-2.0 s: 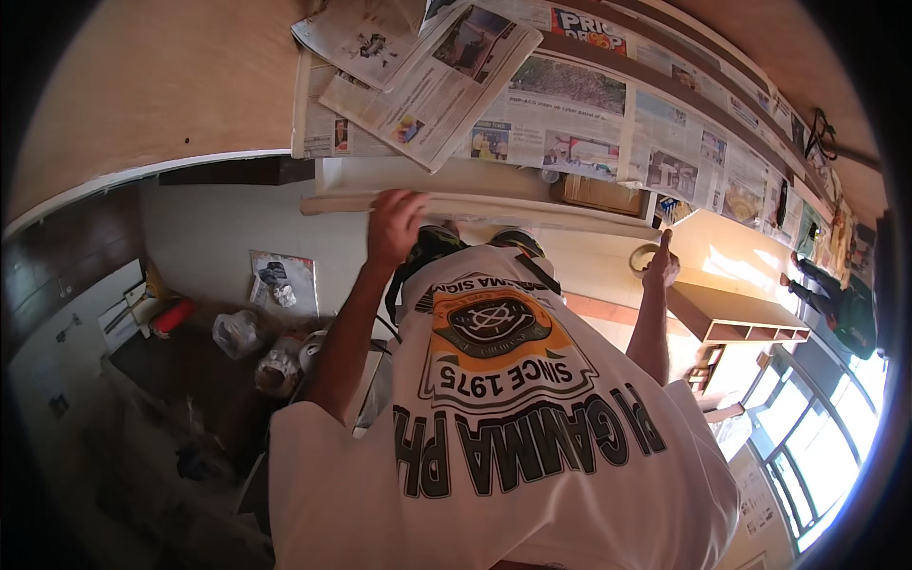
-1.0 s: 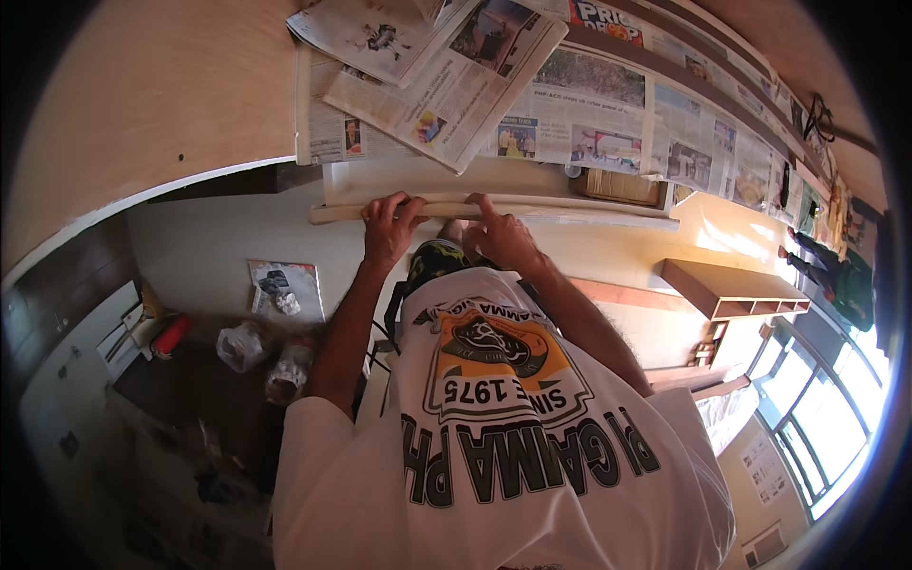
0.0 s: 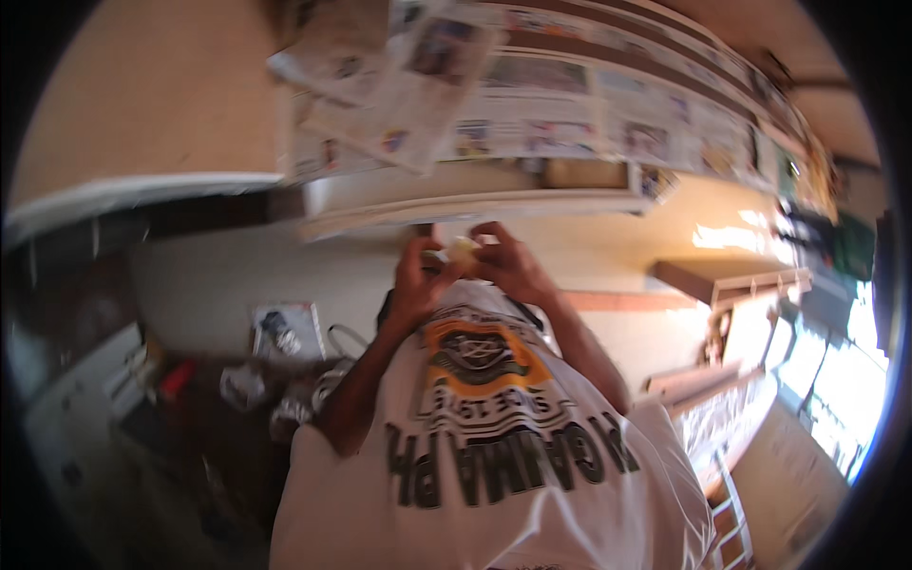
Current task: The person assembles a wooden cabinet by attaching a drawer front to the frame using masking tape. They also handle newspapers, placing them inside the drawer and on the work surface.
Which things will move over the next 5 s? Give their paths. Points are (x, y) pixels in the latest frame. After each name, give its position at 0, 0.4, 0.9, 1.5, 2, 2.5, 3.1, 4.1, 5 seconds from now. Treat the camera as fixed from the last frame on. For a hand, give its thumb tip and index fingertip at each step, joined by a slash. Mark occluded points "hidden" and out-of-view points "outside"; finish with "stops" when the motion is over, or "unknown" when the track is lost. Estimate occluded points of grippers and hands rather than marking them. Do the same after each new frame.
roll of masking tape: (462, 254) (369, 238) (352, 229) (284, 221) (282, 235) (293, 199) hidden (381, 200) (427, 181)
left hand: (457, 270)/(439, 240) (361, 237)/(367, 241) (310, 254)/(316, 262) (329, 249)/(335, 239) (355, 232)/(355, 225) (342, 216)/(350, 210) (316, 222)/(301, 221) (307, 224)/(306, 223) (324, 235)/(312, 220)
right hand: (473, 268)/(475, 232) (372, 243)/(369, 219) (349, 244)/(335, 230) (276, 237)/(278, 226) (286, 256)/(283, 249) (291, 215)/(287, 215) (293, 204)/(300, 197) (362, 194)/(354, 192) (400, 166)/(401, 167)

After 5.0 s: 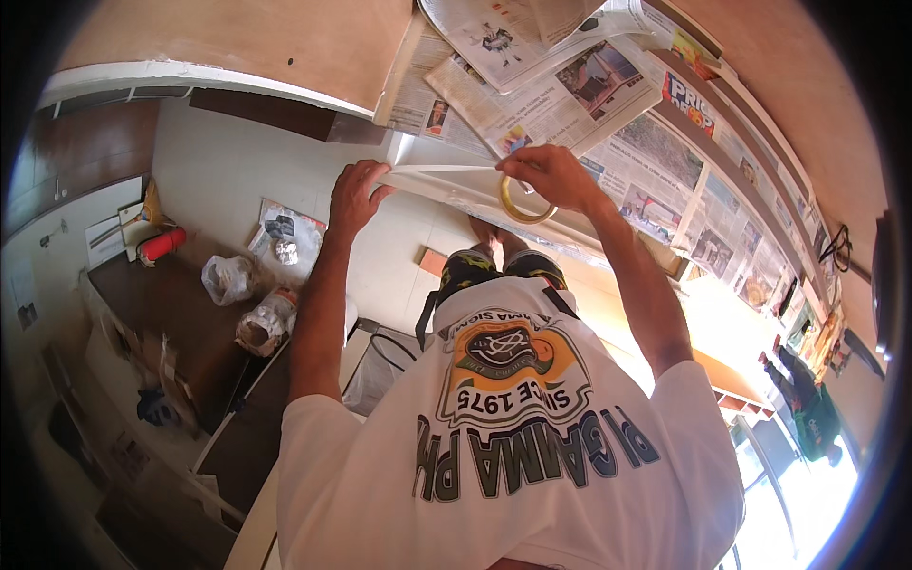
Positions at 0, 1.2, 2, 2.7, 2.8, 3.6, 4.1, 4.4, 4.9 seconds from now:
roll of masking tape: (527, 198) hidden (542, 227) (548, 230) (562, 242) (702, 297) (685, 303) (679, 304) (667, 313)
left hand: (390, 187)/(386, 168) (414, 184)/(419, 164) (457, 223)/(466, 196) (501, 226)/(512, 214) (500, 226)/(513, 215) (513, 237)/(529, 221) (561, 258)/(578, 239) (616, 280)/(635, 268) (651, 291)/(668, 283)
right hand: (510, 171)/(507, 169) (536, 207)/(524, 205) (525, 217)/(512, 210) (557, 218)/(543, 204) (565, 230)/(557, 212) (695, 290)/(692, 281) (681, 296)/(676, 289) (675, 294)/(669, 288) (677, 300)/(668, 293)

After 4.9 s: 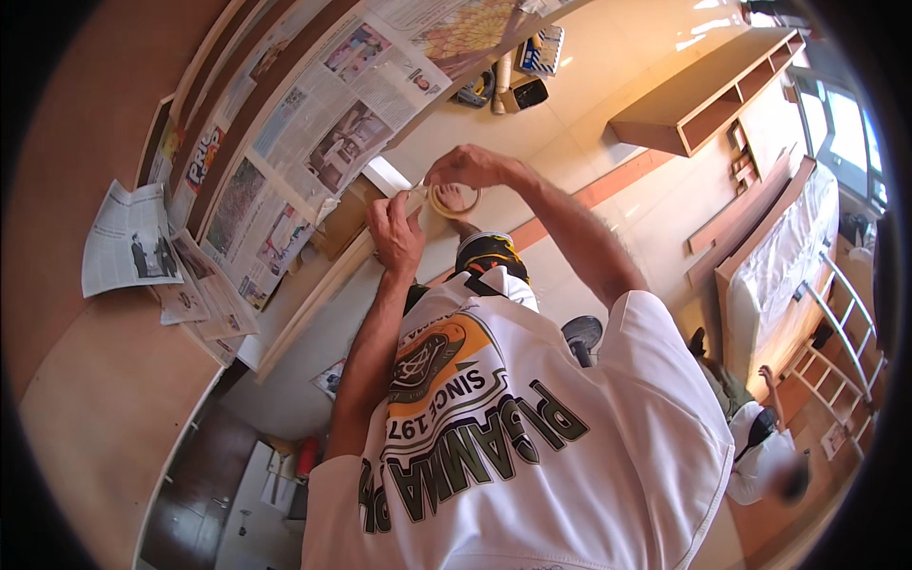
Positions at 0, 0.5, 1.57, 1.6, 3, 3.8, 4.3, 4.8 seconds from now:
roll of masking tape: (455, 197) (445, 228) (408, 228) (408, 227) hidden (386, 346) (337, 376) (321, 369)
left hand: (413, 211)/(406, 191) (417, 203)/(411, 188) (421, 183)/(404, 165) (421, 182)/(403, 165) (423, 215)/(419, 181) (372, 346)/(373, 336) (321, 364)/(324, 359) (302, 338)/(305, 334)
right hand: (435, 182)/(431, 183) (446, 211)/(438, 203) (416, 203)/(412, 196) (414, 204)/(409, 197) (452, 221)/(462, 199) (393, 359)/(359, 342) (335, 384)/(339, 375) (322, 375)/(324, 372)

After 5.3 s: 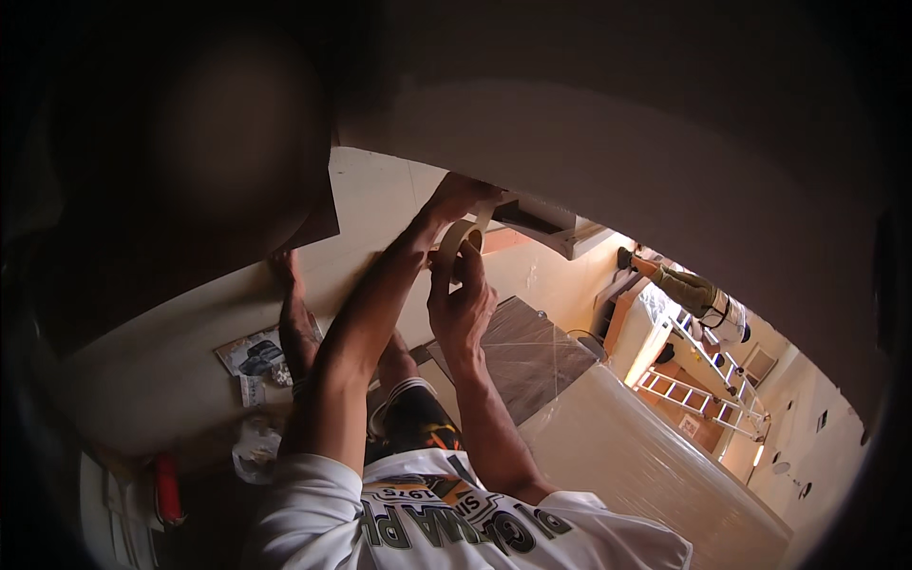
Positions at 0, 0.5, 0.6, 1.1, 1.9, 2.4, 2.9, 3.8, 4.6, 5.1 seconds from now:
roll of masking tape: (459, 249) (469, 226) (469, 224) (460, 230) (430, 248) (421, 272) (436, 285) (438, 253) (442, 259) (440, 264)
left hand: (502, 186)/(503, 173) (509, 193)/(509, 177) (511, 192)/(511, 176) (514, 194)/(514, 175) (482, 219)/(493, 177) (424, 225)/(428, 222) (460, 205)/(455, 211) (519, 184)/(519, 183) (532, 188)/(535, 186) (525, 197)/(532, 195)
right hand: (439, 258)/(455, 246) (450, 222)/(463, 222) (448, 221)/(461, 221) (444, 229)/(459, 226) (416, 273)/(433, 248) (420, 302)/(424, 281) (427, 301)/(436, 294) (406, 262)/(424, 257) (409, 267)/(426, 260) (403, 276)/(423, 261)

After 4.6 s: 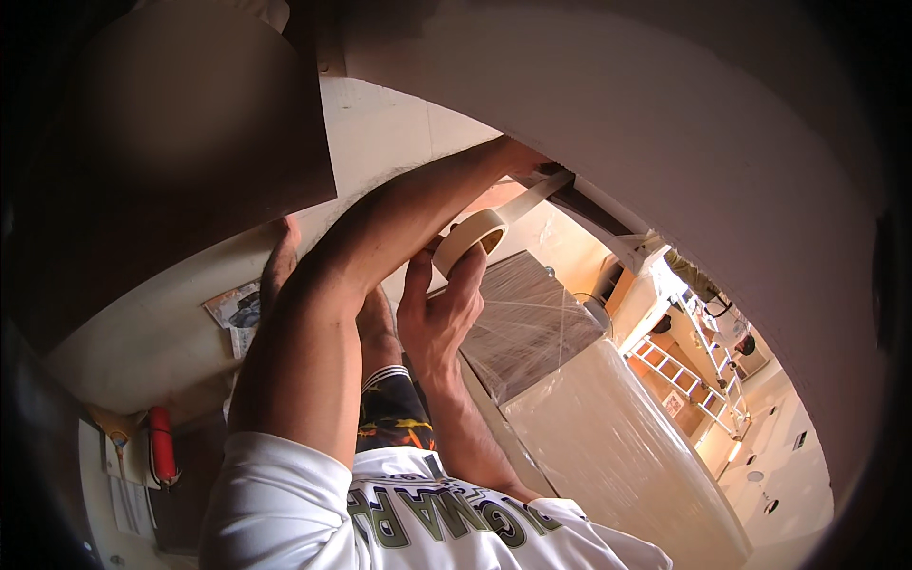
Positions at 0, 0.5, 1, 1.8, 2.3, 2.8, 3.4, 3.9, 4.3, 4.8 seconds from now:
roll of masking tape: (470, 244) (465, 245) (464, 241) (471, 253) (540, 223) (552, 197) (646, 178) (676, 160) (686, 145) (692, 130)
left hand: (582, 156)/(584, 153) (572, 165)/(578, 162) (491, 187)/(538, 175) (532, 186)/(547, 178) (484, 171)/(516, 166) (406, 174)/(379, 136) (357, 158)/(279, 162) (607, 211)/(596, 193) (719, 193)/(742, 182) (717, 157)/(739, 150)
right hand: (426, 250)/(449, 241) (416, 256)/(443, 239) (411, 260)/(447, 233) (427, 267)/(446, 261) (520, 233)/(532, 237) (517, 215)/(530, 212) (633, 190)/(633, 191) (669, 175)/(668, 173) (683, 162)/(679, 159) (692, 145)/(687, 142)

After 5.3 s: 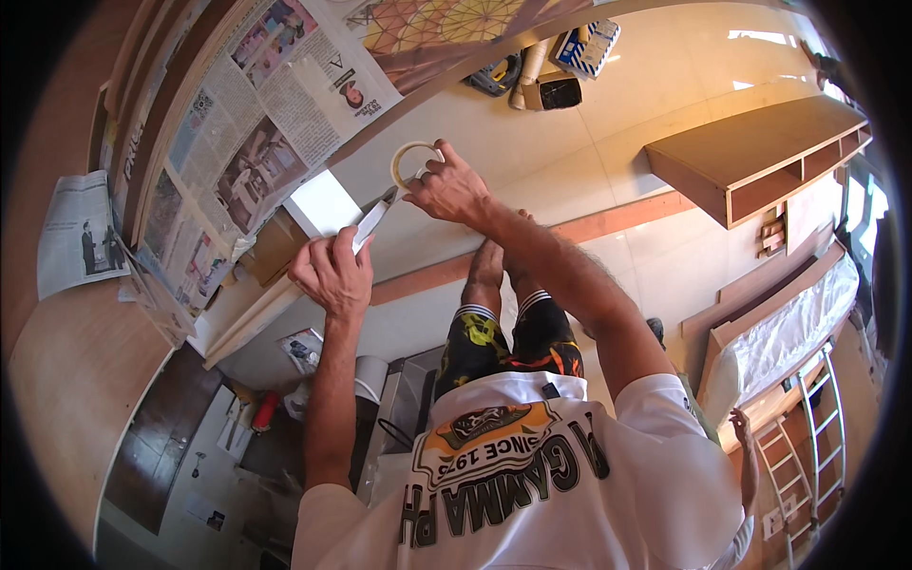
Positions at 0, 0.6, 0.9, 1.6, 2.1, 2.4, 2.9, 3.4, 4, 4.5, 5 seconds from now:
roll of masking tape: (418, 167) (412, 143) hidden hidden hidden hidden hidden hidden hidden (364, 188) (377, 206)
left hand: (366, 235)/(351, 229) (410, 233)/(359, 211) (383, 217)/(342, 257) (375, 173)/(362, 217) (317, 245)/(318, 215) (281, 296)/(276, 259) (221, 344)/(214, 309) (252, 315)/(260, 302) (441, 182)/(422, 205) (394, 207)/(387, 215) (398, 212)/(397, 226)
right hand: (410, 198)/(424, 190) (415, 170)/(423, 161) (425, 131)/(428, 122) (412, 141)/(414, 128) (398, 155)/(384, 145) (438, 125)/(425, 114) (446, 121)/(434, 108) (447, 116)/(433, 106) (434, 169)/(419, 165) (389, 214)/(384, 203) (398, 203)/(391, 196)

